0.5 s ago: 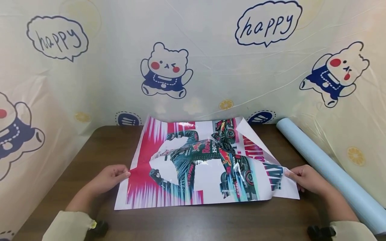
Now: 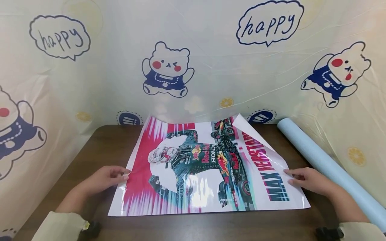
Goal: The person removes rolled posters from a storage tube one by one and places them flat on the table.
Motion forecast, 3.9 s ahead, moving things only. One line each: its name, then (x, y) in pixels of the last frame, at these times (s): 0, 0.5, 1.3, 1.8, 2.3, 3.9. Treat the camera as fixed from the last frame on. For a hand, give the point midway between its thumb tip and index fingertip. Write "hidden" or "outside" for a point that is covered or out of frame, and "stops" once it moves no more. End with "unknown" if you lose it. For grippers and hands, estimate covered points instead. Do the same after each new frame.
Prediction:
left hand: (123, 178) (130, 161) (137, 138) (134, 140) unknown
right hand: (281, 178) (264, 161) (263, 132) (270, 138) (269, 136) (266, 140)

